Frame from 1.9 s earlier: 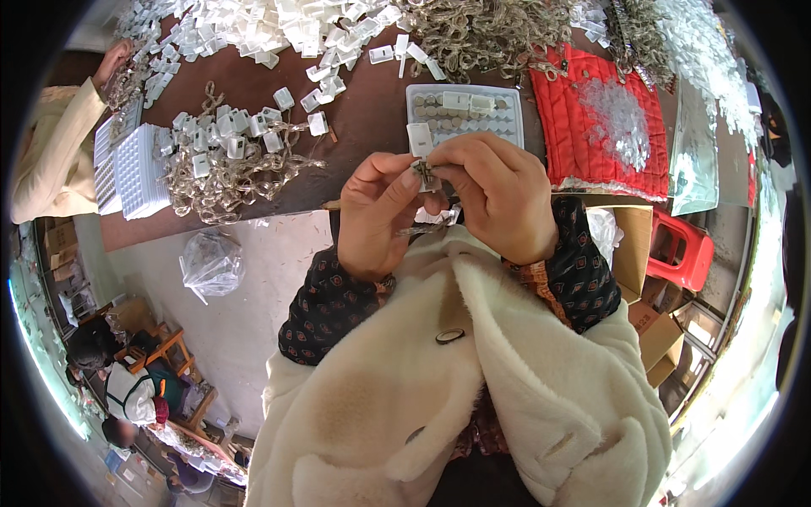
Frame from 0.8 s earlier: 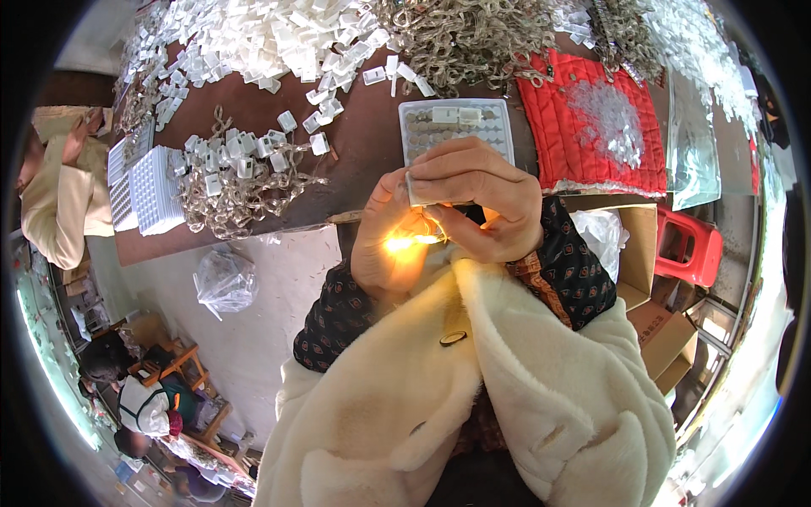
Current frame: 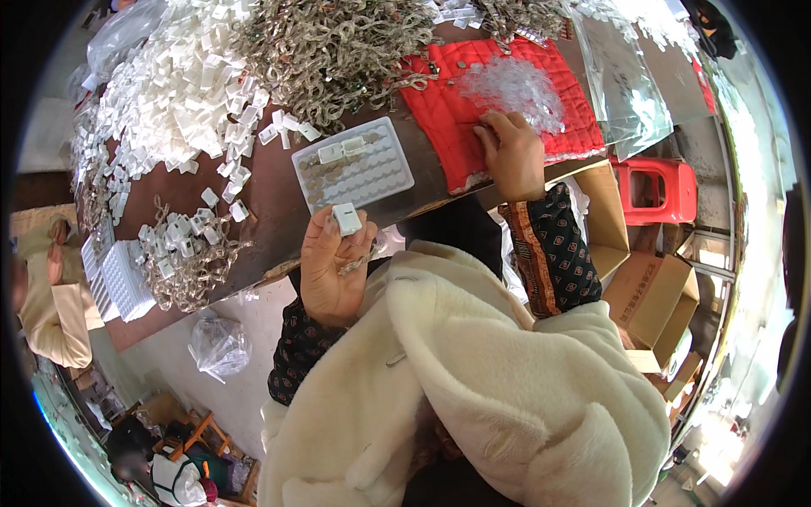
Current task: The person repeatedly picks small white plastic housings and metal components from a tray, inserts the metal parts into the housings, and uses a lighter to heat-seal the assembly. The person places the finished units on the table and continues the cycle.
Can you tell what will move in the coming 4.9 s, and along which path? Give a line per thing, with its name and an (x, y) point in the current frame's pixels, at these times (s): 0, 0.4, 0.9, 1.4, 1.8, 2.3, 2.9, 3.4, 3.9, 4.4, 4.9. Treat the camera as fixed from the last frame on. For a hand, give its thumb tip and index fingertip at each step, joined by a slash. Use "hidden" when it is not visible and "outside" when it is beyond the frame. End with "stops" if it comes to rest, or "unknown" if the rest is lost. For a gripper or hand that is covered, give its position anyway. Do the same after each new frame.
white hinged battery housing: (346, 219) (360, 217) (343, 226) (314, 242) hidden hidden hidden hidden hidden hidden hidden
coiled wire string light: (354, 264) (372, 253) (353, 264) (323, 275) hidden hidden hidden hidden hidden hidden hidden
white hinged battery housing: hidden hidden hidden hidden hidden hidden (354, 222) (332, 214) (306, 193) (291, 213) (286, 231)
coiled wire string light: hidden hidden hidden hidden hidden hidden hidden hidden (377, 162) (357, 209) (360, 226)
left hand: (327, 226)/(336, 212) (340, 226)/(344, 205) (324, 234)/(332, 214) (294, 246)/(289, 235) (195, 226)/(183, 220) (248, 198)/(237, 188) (343, 243)/(343, 214) (328, 233)/(328, 210) (317, 214)/(301, 194) (301, 237)/(282, 221) (308, 250)/(281, 248)
right hand: (481, 127)/(483, 117) (398, 184)/(393, 174) (356, 213)/(345, 207) (333, 229)/(321, 222) (334, 216)/(323, 202) (334, 201)/(321, 188) (406, 134)/(402, 116) (447, 51)/(447, 42) (346, 198)/(341, 155) (334, 214)/(324, 205) (330, 231)/(317, 224)

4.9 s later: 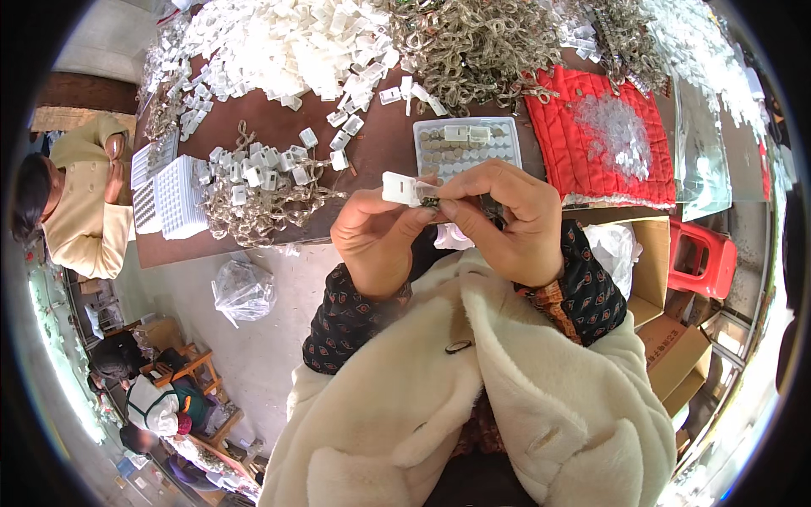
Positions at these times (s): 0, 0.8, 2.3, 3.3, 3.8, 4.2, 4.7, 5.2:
white hinged battery housing: (409, 191) (406, 186) (403, 183) (414, 181) (417, 182) (414, 182) (422, 203) (436, 199)
coiled wire string light: (488, 208) (465, 226) (434, 236) (447, 237) (447, 242) (434, 238) (444, 258) (450, 260)
left hand: (424, 216)/(397, 206) (411, 219)/(388, 199) (397, 209)/(397, 195) (406, 204)/(406, 190) (405, 206)/(408, 191) (399, 201)/(409, 187) (399, 204)/(419, 187) (423, 200)/(439, 183)
right hand: (454, 205)/(449, 193) (441, 209)/(447, 187) (431, 205)/(417, 193) (439, 188)/(434, 180) (439, 194)/(434, 184) (436, 199)/(430, 172) (433, 222)/(420, 205) (462, 235)/(455, 202)

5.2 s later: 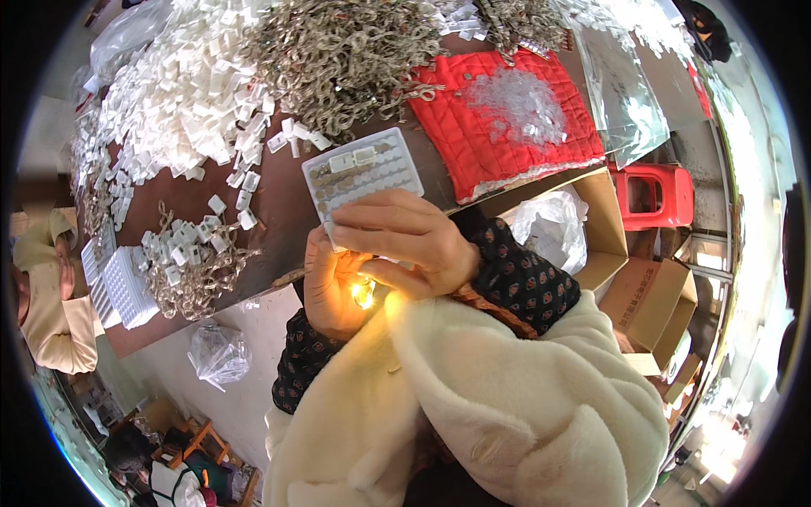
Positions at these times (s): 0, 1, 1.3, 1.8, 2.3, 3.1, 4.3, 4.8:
white hinged battery housing: (335, 236) (357, 235) (368, 235) (359, 237) (344, 246) hidden hidden hidden
coiled wire string light: (364, 290) (386, 271) (392, 274) (382, 271) (357, 279) hidden hidden hidden
white hinged battery housing: (352, 160) (352, 160) (352, 160) (352, 160) (352, 160) (328, 211) (311, 215) (344, 240)
coiled wire string light: hidden hidden hidden hidden hidden hidden (360, 185) (381, 219)
left hand: (324, 239)/(337, 217) (338, 237)/(348, 229) (350, 243)/(356, 225) (348, 247)/(344, 232) (336, 251)/(327, 238) (326, 223)/(318, 198) (319, 239)/(314, 206) (349, 261)/(337, 233)
right hand: (368, 263)/(346, 236) (488, 144)/(487, 136) (476, 140)/(475, 133) (371, 226)/(365, 217) (357, 238)/(351, 236) (350, 220)/(338, 200) (369, 172)/(356, 164) (368, 222)/(349, 212)

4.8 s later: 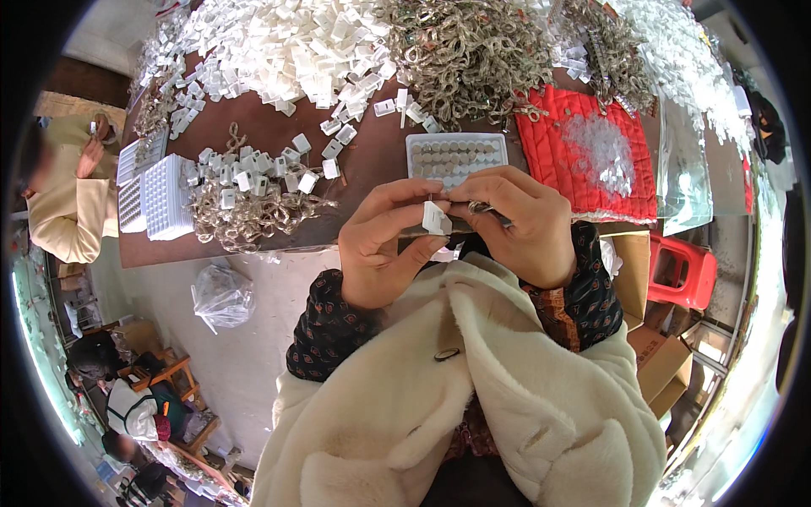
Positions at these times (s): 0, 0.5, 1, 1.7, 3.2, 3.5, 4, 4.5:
white hinged battery housing: (436, 218) (436, 226) (411, 207) (405, 199) (392, 188) (378, 187) (409, 188) (415, 188)
coiled wire string light: (485, 209) (486, 215) (487, 222) (463, 225) (442, 235) (415, 230) (432, 234) (439, 240)
left hand: (439, 240)/(442, 209) (440, 242)/(443, 212) (419, 229)/(411, 198) (415, 229)/(401, 210) (388, 211)/(382, 200) (371, 210)/(368, 197) (395, 208)/(399, 195) (408, 214)/(408, 198)
right hand: (469, 209)/(461, 193) (474, 215)/(465, 199) (455, 222)/(456, 212) (438, 230)/(433, 213) (420, 242)/(423, 223) (489, 174)/(485, 159) (477, 164)/(472, 152) (443, 209)/(432, 193)

